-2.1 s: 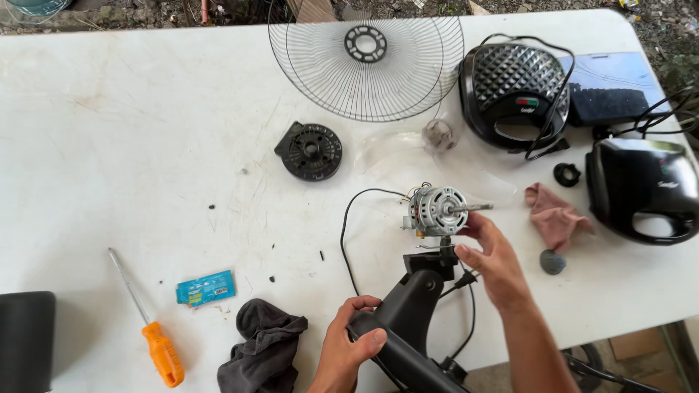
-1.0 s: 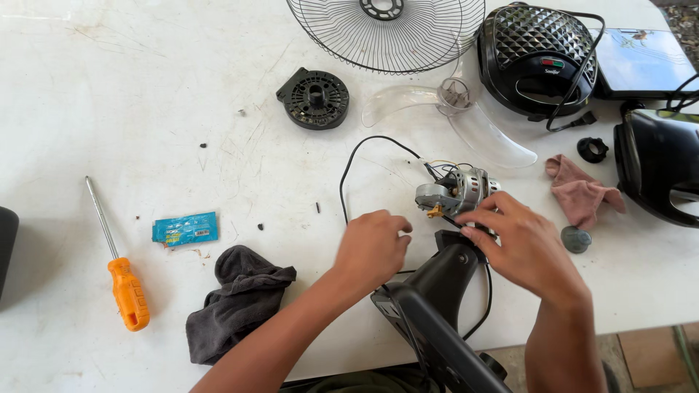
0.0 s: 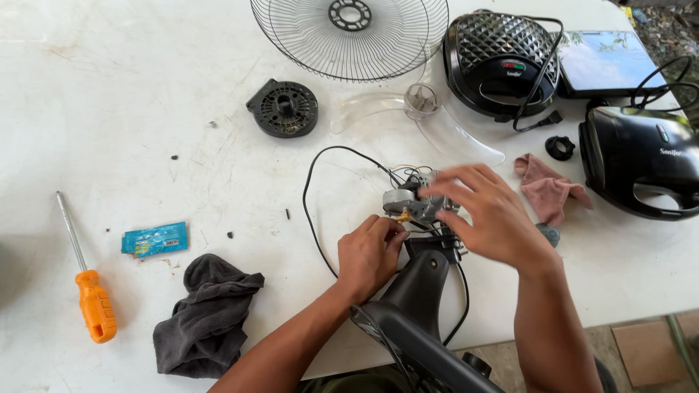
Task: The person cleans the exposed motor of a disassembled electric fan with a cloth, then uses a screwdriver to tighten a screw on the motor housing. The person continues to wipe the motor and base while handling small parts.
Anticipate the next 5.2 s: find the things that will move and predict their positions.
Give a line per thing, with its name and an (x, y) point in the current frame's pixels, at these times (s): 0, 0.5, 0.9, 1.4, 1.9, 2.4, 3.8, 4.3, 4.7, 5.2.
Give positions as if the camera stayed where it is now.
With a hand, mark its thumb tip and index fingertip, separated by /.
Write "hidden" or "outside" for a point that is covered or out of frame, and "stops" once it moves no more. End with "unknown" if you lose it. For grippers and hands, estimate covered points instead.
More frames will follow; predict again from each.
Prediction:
black fan stand with exposed motor: (424, 270) (423, 263) (422, 266) (421, 264) (429, 269) (429, 269) (425, 268) (426, 270) (438, 273) (428, 270)
dark gray cloth: (208, 317) (208, 317) (208, 317) (208, 317) (208, 324) (259, 315) (329, 248) (323, 253) (330, 260) (324, 257)
left hand: (403, 234)/(397, 233) (402, 222)/(395, 219) (379, 237)/(376, 232) (158, 344)/(133, 358) (168, 355)/(159, 364) (289, 332)/(289, 319) (403, 239)/(419, 209) (394, 241)/(410, 220) (397, 244)/(409, 239) (401, 236)/(414, 215)
right hand: (439, 218)/(428, 196) (414, 225)/(400, 181) (424, 196)/(416, 168) (431, 184)/(421, 167) (440, 191)/(430, 162) (443, 182)/(431, 165) stops

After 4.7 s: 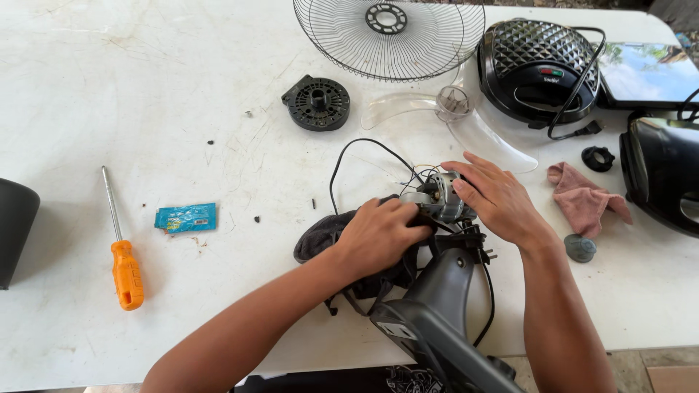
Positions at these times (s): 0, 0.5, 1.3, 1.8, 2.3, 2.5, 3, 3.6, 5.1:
dark gray cloth: (344, 249) (338, 245) (365, 239) (358, 234) (358, 232) (357, 232) (358, 233) (358, 231) (375, 236)
left hand: (411, 237)/(423, 233) (415, 228)/(429, 207) (429, 225)/(436, 221) (409, 244)/(426, 225) (419, 233)/(432, 208) (417, 233)/(430, 210) (417, 234)/(428, 215) (430, 228)/(450, 211) (376, 249)/(383, 238)

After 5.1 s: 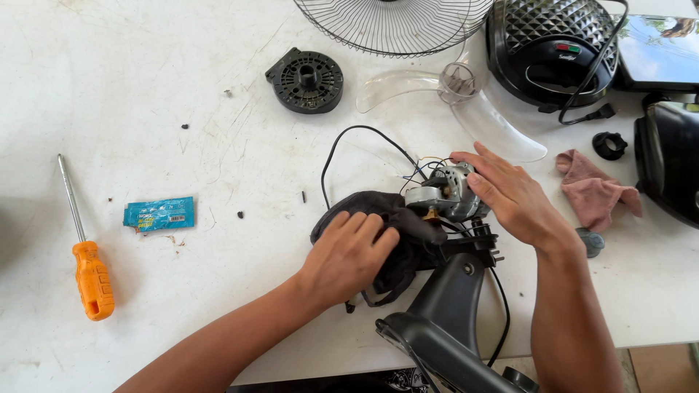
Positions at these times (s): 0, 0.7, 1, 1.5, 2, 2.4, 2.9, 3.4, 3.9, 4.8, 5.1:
black fan stand with exposed motor: (460, 276) (463, 272) (455, 273) (460, 273) (459, 274) (464, 274) (464, 274) (459, 273) (445, 278) (444, 272) (444, 270)
dark gray cloth: (377, 235) (380, 239) (371, 261) (375, 245) (371, 247) (360, 276) (307, 287) (282, 272) stops
left hand: (380, 250)/(388, 239) (398, 262)/(395, 242) (400, 243)/(386, 250) (399, 235)/(409, 216) (386, 229)/(403, 214) (346, 277)/(348, 259) (316, 273)/(288, 256) (433, 250)/(435, 241) (430, 224)/(429, 216) (412, 209)/(416, 209) (413, 211)/(417, 208)
right hand: (473, 176)/(456, 156) (490, 176)/(468, 150) (502, 189)/(492, 146) (475, 196)/(467, 159) (477, 195)/(469, 158) (484, 202)/(480, 154) (519, 233)/(497, 234) (508, 221)/(486, 227) (470, 204)/(451, 184) (441, 227)/(443, 223) (438, 225)/(441, 220)

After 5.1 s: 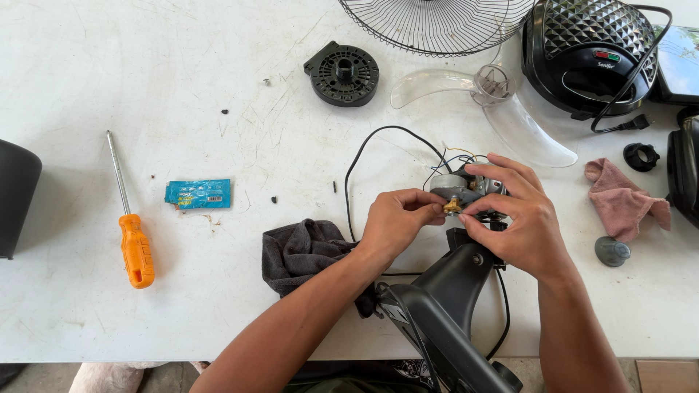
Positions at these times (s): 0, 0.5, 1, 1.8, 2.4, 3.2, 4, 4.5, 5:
black fan stand with exposed motor: (467, 265) (464, 266) (461, 267) (468, 271) (463, 268) (460, 275) (455, 274) (458, 276) (457, 268)
left hand: (439, 205)/(443, 202) (443, 212)/(448, 200) (445, 214)/(445, 203) (442, 207)/(444, 217) (447, 199)/(452, 209) (442, 200)/(452, 212) (440, 199)/(449, 207) (442, 205)/(450, 213) (403, 193)/(405, 186)
right hand: (464, 220)/(468, 215) (462, 217)/(466, 212) (459, 220)/(467, 216) (479, 222)/(489, 218) (467, 220)/(475, 218) (464, 221)/(475, 221) (459, 219)/(472, 216) (460, 220)/(477, 184) (457, 212)/(478, 178)

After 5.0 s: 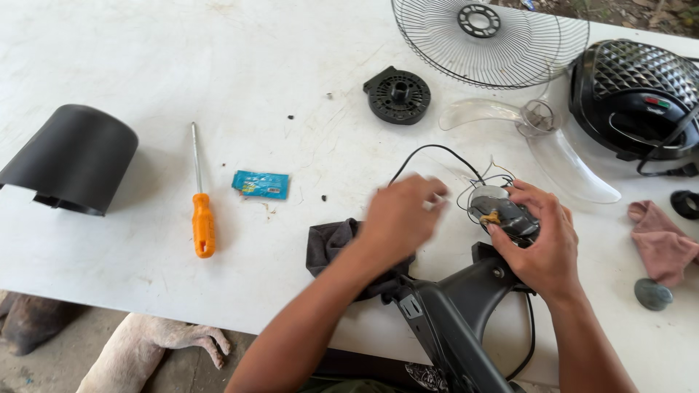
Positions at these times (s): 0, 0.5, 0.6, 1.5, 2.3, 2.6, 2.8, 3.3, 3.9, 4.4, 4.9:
orange-handled screwdriver: (201, 198) (201, 198) (201, 198) (201, 198) (201, 198) (201, 198) (201, 198) (201, 198) (201, 198) (198, 201) (338, 311)
small silver screw: (329, 95) (329, 95) (329, 95) hidden hidden (494, 225) (493, 224) (493, 225) hidden hidden hidden
left hand: (441, 203)/(443, 198) (291, 178)/(294, 172) (252, 171)/(257, 163) (323, 101)/(338, 83) (476, 238)/(482, 232) (477, 231)/(481, 224) (478, 231)/(479, 223) (479, 230)/(473, 221) (409, 210)/(403, 195) (258, 250)/(220, 231) (374, 352)/(366, 311)
right hand: (490, 228)/(513, 198) (490, 227)/(497, 211) (490, 226)/(497, 210) (492, 226)/(498, 206) (496, 230)/(503, 219) (497, 230)/(506, 221) (495, 231)/(506, 221) (491, 235)/(503, 221) (491, 237)/(494, 224) stops

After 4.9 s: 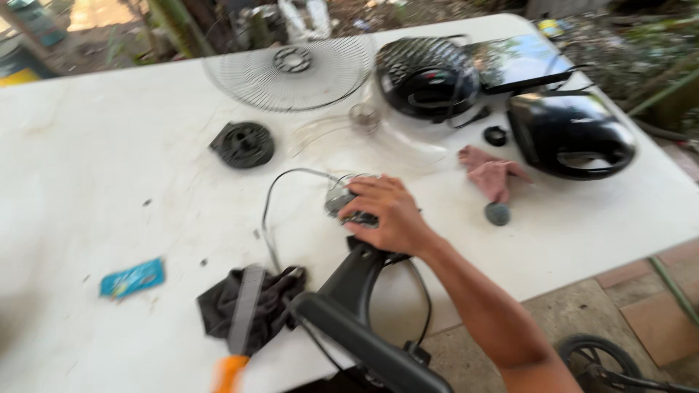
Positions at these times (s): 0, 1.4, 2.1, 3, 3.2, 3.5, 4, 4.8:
orange-handled screwdriver: (235, 359) (326, 313) (335, 314) (341, 311) (343, 310) (336, 311) (343, 309) (346, 307)
left hand: (279, 379)/(258, 345) (330, 370)/(313, 330) (358, 369)/(334, 340) (377, 375)/(348, 332) (371, 371)/(366, 329) (376, 382)/(348, 330) outside/(340, 346) (377, 389)/(355, 372)

